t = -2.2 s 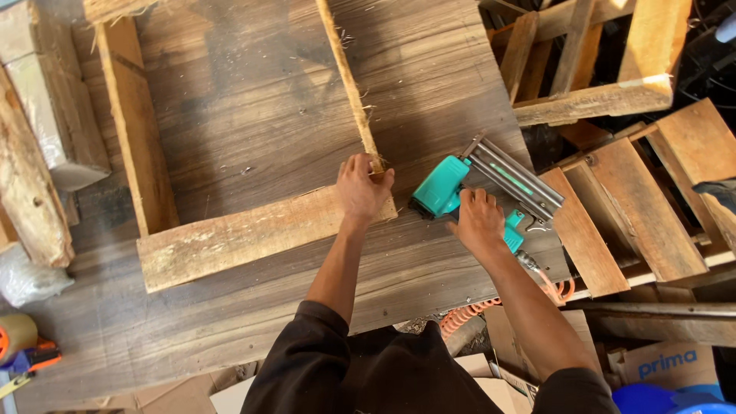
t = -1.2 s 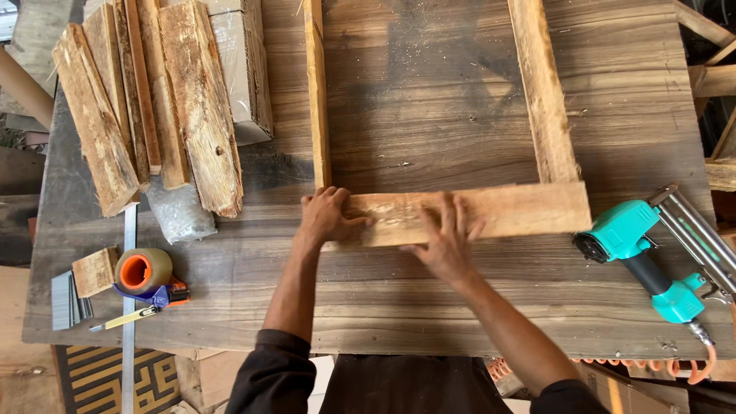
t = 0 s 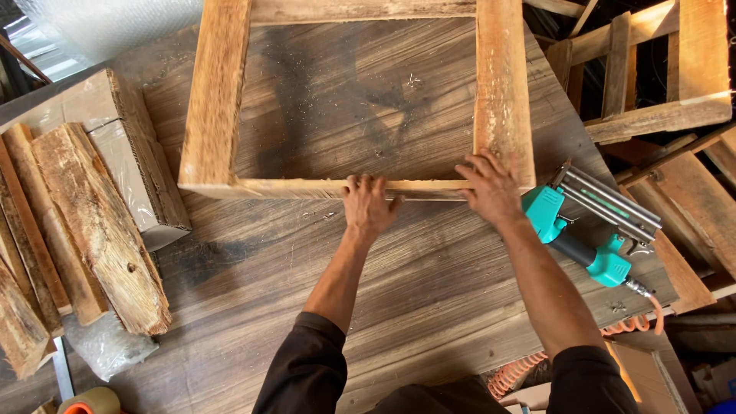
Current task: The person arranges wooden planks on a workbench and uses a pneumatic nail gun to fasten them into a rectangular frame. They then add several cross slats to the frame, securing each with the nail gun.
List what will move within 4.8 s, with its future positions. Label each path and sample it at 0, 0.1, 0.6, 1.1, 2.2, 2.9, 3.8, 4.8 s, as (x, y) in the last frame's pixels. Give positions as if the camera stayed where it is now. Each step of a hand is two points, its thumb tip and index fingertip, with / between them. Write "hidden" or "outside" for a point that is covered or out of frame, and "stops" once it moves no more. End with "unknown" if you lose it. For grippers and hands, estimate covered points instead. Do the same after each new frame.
rectangular wooden frame: (362, 92) (367, 100) (373, 119) (372, 133) (353, 140) stops
wide rough plank with white patches: (14, 310) (14, 310) (14, 310) (14, 310) outside outside outside (96, 220)
narrow reddish-brown slat: (29, 224) (29, 224) (29, 224) (29, 224) (29, 224) (25, 212) (20, 217) (306, 148)
left hand: (399, 201)/(384, 183) (415, 210)/(401, 189) (388, 230)/(368, 224) (395, 248)/(376, 239) (14, 353)/(38, 375) (48, 356)/(48, 370) (15, 366)/outside (251, 308)/(202, 277)
right hand: (459, 193)/(454, 169) (482, 185)/(477, 158) (416, 220)/(416, 190) (411, 245)/(404, 204) (79, 332)/(104, 296) (93, 284)/(106, 271) (68, 264)/(73, 263) (342, 253)/(364, 213)

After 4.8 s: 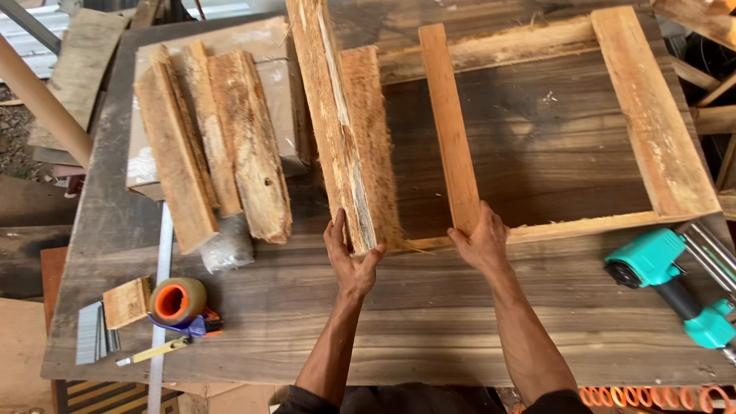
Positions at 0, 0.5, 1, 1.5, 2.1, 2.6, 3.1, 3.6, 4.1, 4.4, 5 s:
wide rough plank with white patches: (331, 121) (450, 117) (617, 127) (580, 115) (565, 119) (571, 122) (565, 119) stops
narrow reddish-brown slat: (450, 129) (461, 136) (428, 130) stops
left hand: (383, 247)/(342, 208) (462, 248)/(414, 212) (571, 270)/(526, 208) (504, 240)/(502, 237) (506, 247)/(491, 194) (519, 246)/(495, 195) (506, 245)/(491, 198) (504, 243)/(491, 202) (507, 243)/(490, 197) (503, 243)/(488, 200) (500, 249)/(488, 193)
right hand: (451, 233)/(482, 204) (473, 230)/(496, 199) (567, 225)/(575, 190) (562, 211)/(571, 179) (530, 228)/(548, 189) (525, 244)/(543, 188) (525, 245)/(541, 189) (533, 245)/(540, 190) (530, 242)/(539, 193) stops

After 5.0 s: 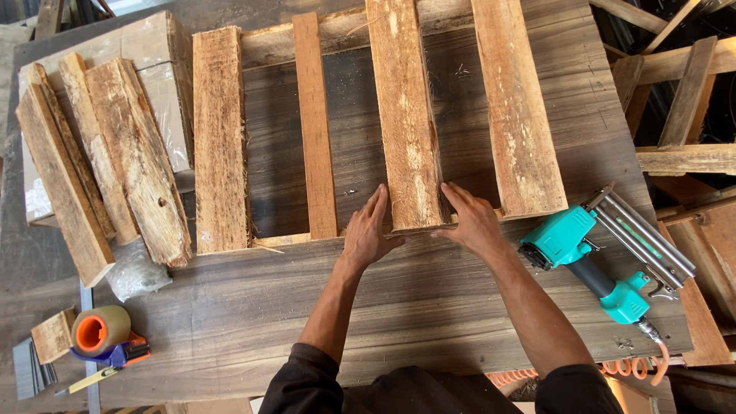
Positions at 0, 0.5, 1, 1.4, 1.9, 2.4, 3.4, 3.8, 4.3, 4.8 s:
rectangular wooden frame: (368, 118) (368, 118) (384, 128) (400, 127) (381, 132) stops
narrow reddish-brown slat: (314, 125) (314, 125) (326, 134) (344, 132) (344, 137) (342, 137) (341, 138) (340, 136) (334, 135) (320, 138)
left hand: (404, 242)/(385, 185) (334, 244)/(303, 208) (350, 250)/(325, 224) (384, 247)/(357, 223) (383, 250)/(360, 217) (383, 250)/(361, 219) (379, 252)/(360, 219) (381, 251)/(360, 219) (368, 255)/(350, 220) (350, 254)/(330, 219)
right hand: (432, 236)/(442, 184) (378, 256)/(374, 234) (366, 254)/(362, 232) (387, 254)/(390, 215) (394, 252)/(379, 210) (391, 248)/(376, 210) (389, 249)/(376, 213) (389, 248)/(374, 212) (381, 251)/(367, 216) (359, 250)/(347, 214)

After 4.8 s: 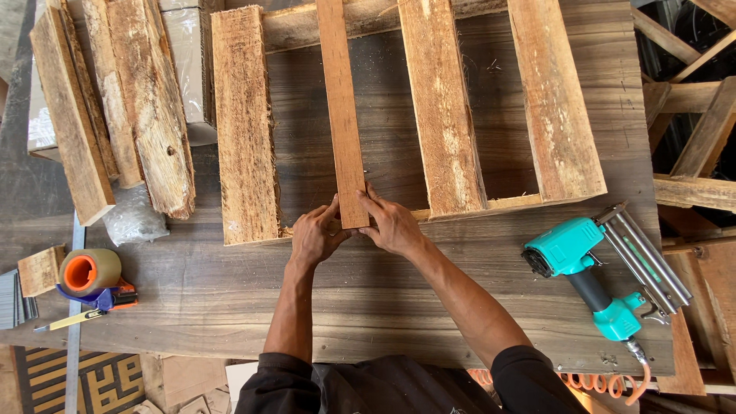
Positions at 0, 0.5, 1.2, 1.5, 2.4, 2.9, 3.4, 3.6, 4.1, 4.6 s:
teal pneumatic nail gun: (601, 274) (601, 274) (601, 274) (601, 274) (598, 271) (603, 276) (627, 283) (589, 240) (582, 225) (576, 221)
wide rough plank with white patches: (442, 101) (442, 101) (442, 98) (435, 100) (424, 93) stops
left hand: (354, 233)/(339, 195) (363, 237)/(324, 183) (449, 221)/(431, 177) (443, 227)/(425, 183) (543, 283)/(541, 239) (566, 284)/(549, 235) (594, 307)/(614, 225) (562, 277)/(568, 186) (533, 207)/(540, 158) (449, 197)/(454, 173)
right hand: (363, 231)/(356, 192) (376, 229)/(376, 198) (465, 218)/(471, 187) (457, 222)/(464, 195) (553, 292)/(596, 258) (565, 292)/(594, 263) (617, 314)/(637, 316) (591, 272)/(598, 266) (582, 255)/(573, 244) (578, 244)/(569, 237)

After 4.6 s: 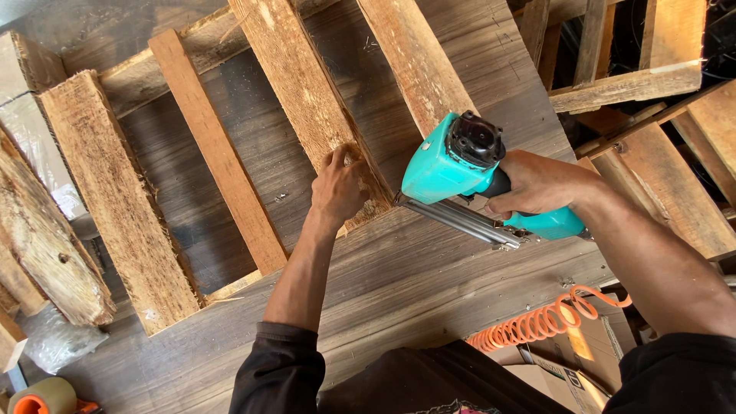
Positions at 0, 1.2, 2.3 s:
teal pneumatic nail gun: (483, 182) (491, 177) (404, 210)
left hand: (369, 195)/(365, 169) (366, 195)/(365, 167) (355, 171)/(362, 164)
right hand: (488, 206)/(480, 201) (501, 211)/(494, 203) (415, 230)/(418, 211)

